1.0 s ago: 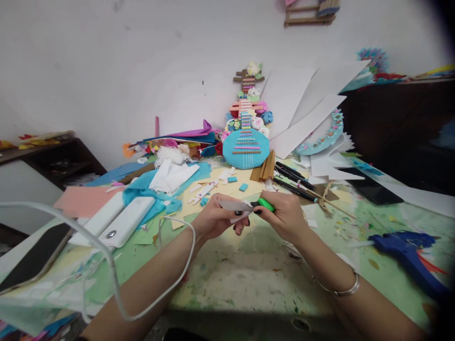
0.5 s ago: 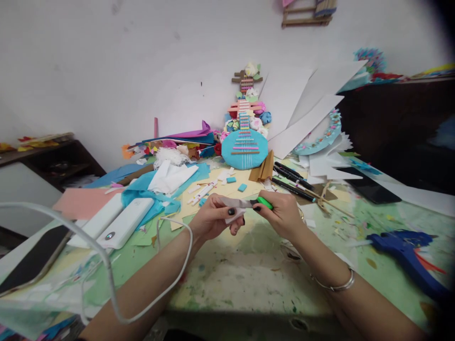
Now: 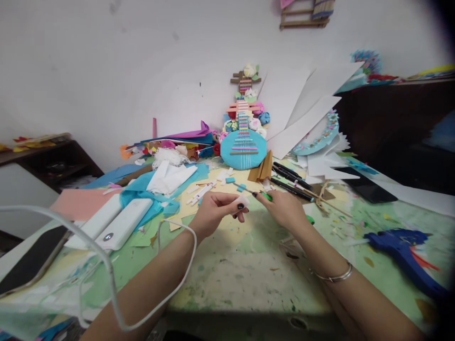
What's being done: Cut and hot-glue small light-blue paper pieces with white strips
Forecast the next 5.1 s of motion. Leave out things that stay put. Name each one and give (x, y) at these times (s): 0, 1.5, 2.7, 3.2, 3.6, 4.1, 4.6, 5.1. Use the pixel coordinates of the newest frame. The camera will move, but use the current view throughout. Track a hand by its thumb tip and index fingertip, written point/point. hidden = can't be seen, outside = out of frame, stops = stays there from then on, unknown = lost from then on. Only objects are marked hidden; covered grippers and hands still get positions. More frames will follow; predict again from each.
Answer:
green utility knife: (269, 198) (264, 210) stops
small white rectangular piece: (241, 201) (246, 202) (238, 198) (232, 201) (231, 203) hidden hidden hidden
left hand: (244, 204)/(248, 208) (248, 204)/(251, 207) (245, 201)/(243, 193) (235, 203)/(233, 199) (229, 199)/(230, 193) (246, 204)/(248, 204) (243, 207)/(246, 210) (240, 209)/(240, 213)
right hand: (256, 194)/(268, 207) (253, 195)/(248, 194) (265, 195)/(256, 195) (266, 193)/(258, 191) (253, 196)/(254, 196) (245, 198)/(249, 210) (243, 203)/(248, 211) (241, 205)/(247, 212)

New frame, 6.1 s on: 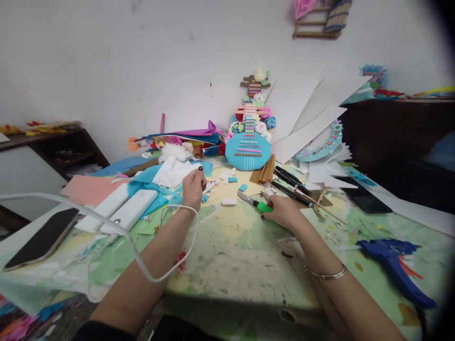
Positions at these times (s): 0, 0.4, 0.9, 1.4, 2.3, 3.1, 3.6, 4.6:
green utility knife: (264, 207) (299, 195) (309, 190) (309, 188) (317, 205) stops
small white rectangular piece: (228, 203) (228, 203) (228, 203) (228, 203) (241, 202) (242, 203) (230, 202) (230, 202)
left hand: (203, 169)/(201, 182) (186, 169)/(181, 170) (163, 170)/(163, 169) (171, 173)/(165, 174) (240, 203)/(249, 203) (242, 207)/(251, 203) (234, 200)/(245, 200) (240, 211)/(241, 213)
right hand: (266, 214)/(269, 210) (292, 183)/(299, 185) (308, 191)/(317, 187) (303, 186)/(310, 182) (251, 200)/(247, 202) (254, 202)/(252, 207) (253, 200)/(249, 202) (257, 207)/(259, 212)

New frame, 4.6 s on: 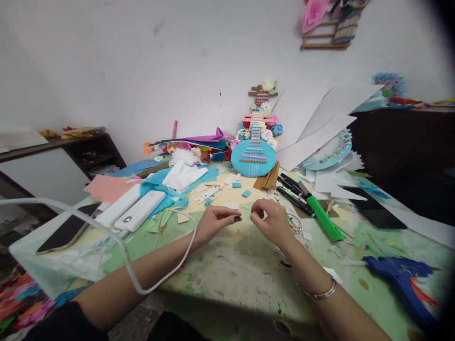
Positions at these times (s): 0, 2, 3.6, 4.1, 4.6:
large light-blue paper sheet: (200, 179) (200, 179) (170, 158) (154, 113) (251, 176)
white tissue paper sheet: (183, 175) hidden hidden (138, 175) (138, 175)
right hand: (257, 214)/(258, 219) (260, 205)/(257, 203) (256, 208)/(253, 207) (258, 201)/(260, 210) (269, 193)/(267, 183)

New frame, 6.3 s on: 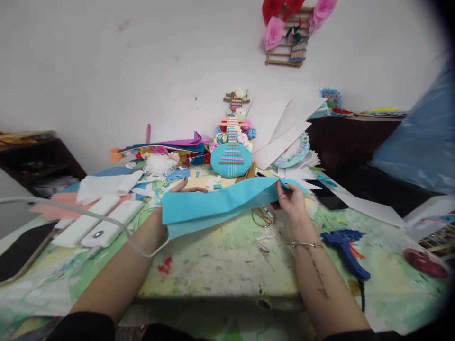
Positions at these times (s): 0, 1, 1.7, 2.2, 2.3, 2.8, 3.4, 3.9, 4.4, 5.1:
large light-blue paper sheet: (227, 202) (243, 207) (235, 201) (234, 204) (234, 204) (234, 205) (234, 205) (228, 208) stops
gold-handled scissors: (264, 215) (264, 215) (261, 215) (267, 214) (272, 222) (246, 287) (240, 269) (232, 264) (229, 262) (232, 266)
left hand: (191, 186)/(204, 192) (213, 211)/(212, 209) (199, 196)/(199, 196) (212, 218)/(206, 219) (210, 234)/(205, 228) (207, 242)/(212, 243) (218, 245)/(220, 247) stops
right hand: (285, 182)/(291, 184) (282, 179)/(281, 173) (266, 217)/(266, 215) (266, 219)/(267, 209) (270, 223)/(273, 216) (248, 262)/(246, 283) (239, 242)/(239, 271) (231, 246)/(236, 263) (228, 245)/(234, 262) (228, 249)/(232, 266)

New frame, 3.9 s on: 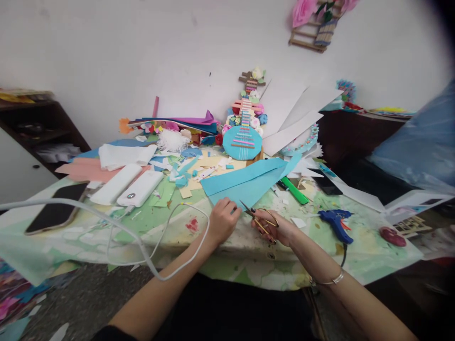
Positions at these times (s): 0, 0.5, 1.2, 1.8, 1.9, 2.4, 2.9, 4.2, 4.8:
gold-handled scissors: (259, 221) (257, 219) (257, 223) (255, 219) (255, 219) (253, 216) (252, 212) (249, 209) (248, 208)
left hand: (240, 212)/(240, 213) (240, 211)/(241, 211) (240, 211)/(241, 213) (241, 212)/(242, 211) (241, 212)/(243, 211) (242, 211)/(243, 212) (242, 214)/(245, 212) (244, 218)/(247, 217) (244, 219)/(249, 217)
right hand: (252, 211)/(254, 225) (250, 210)/(253, 224) (249, 214)/(249, 227) (248, 209)/(248, 222) (247, 208)/(246, 221) (243, 207)/(244, 221) (244, 205)/(251, 218) (240, 202)/(250, 214) (239, 202)/(249, 211)

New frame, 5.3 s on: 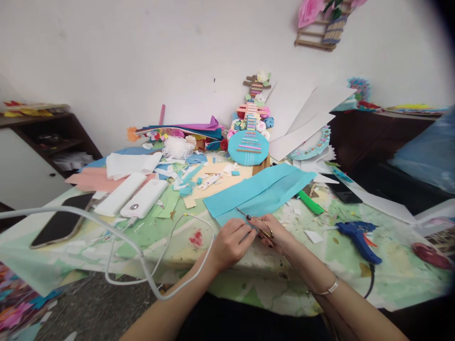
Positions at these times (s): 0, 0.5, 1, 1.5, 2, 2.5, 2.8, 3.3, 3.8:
gold-handled scissors: (257, 225) (258, 225) (257, 227) (269, 234) (258, 204) (251, 205) (253, 202) (248, 202) (246, 203)
left hand: (253, 235)/(256, 233) (254, 236)/(257, 235) (254, 235)/(258, 234) (235, 196)/(237, 197) (224, 180)/(221, 180) (221, 184)/(218, 185) (220, 183)/(218, 184) (216, 186)/(219, 183) (214, 187)/(219, 186)
right hand: (246, 217)/(258, 231) (247, 217)/(259, 231) (246, 218)/(258, 232) (259, 230)/(257, 238) (264, 211)/(256, 206) (260, 207)/(249, 205) (262, 205)/(251, 203) (256, 205)/(248, 203) (254, 204)/(247, 204)

